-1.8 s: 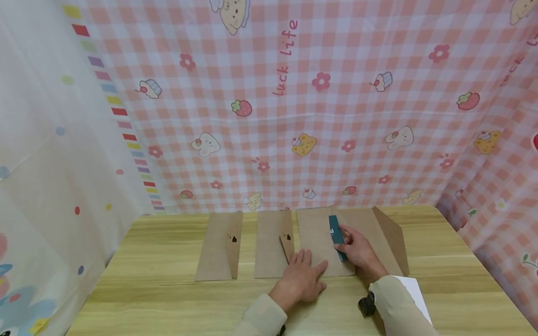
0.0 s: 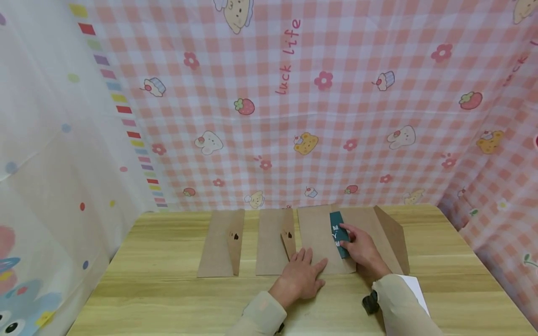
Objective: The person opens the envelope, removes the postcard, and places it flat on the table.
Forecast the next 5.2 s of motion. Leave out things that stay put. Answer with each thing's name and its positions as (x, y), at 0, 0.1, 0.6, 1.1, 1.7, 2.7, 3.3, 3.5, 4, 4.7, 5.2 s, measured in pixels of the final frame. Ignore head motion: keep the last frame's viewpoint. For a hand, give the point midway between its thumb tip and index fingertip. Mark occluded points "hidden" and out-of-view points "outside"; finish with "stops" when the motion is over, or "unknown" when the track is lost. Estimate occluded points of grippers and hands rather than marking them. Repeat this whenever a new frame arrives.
teal postcard with white Chinese text: (338, 235) (338, 235) (340, 234) (342, 234) (344, 234) (347, 235) (350, 236) (350, 236) (352, 236) (355, 236) (357, 236)
right hand: (336, 231) (337, 230) (339, 228) (343, 229) (346, 230) (352, 232) (355, 232) (355, 232) (357, 232) stops

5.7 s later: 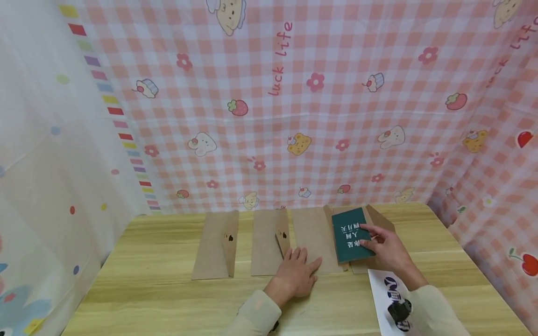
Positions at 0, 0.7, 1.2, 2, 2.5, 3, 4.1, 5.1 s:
teal postcard with white Chinese text: (352, 235) (355, 236) (360, 239) (362, 250) (365, 256) (367, 263) (366, 278) (356, 296)
right hand: (355, 230) (358, 230) (363, 232) (366, 237) (368, 243) (370, 248) (369, 263) (358, 279)

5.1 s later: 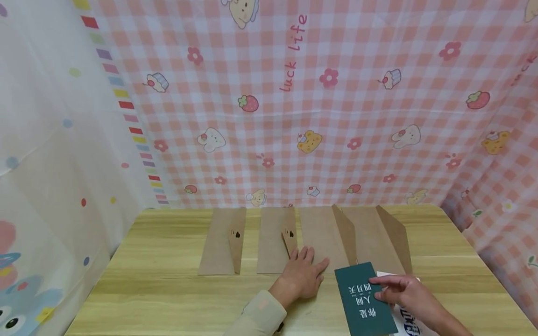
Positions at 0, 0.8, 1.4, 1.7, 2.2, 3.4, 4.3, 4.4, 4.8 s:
teal postcard with white Chinese text: (365, 299) (361, 302) (358, 304) (358, 305) (358, 307) stops
right hand: (367, 282) (363, 286) (361, 288) (360, 289) (359, 290) (354, 289) stops

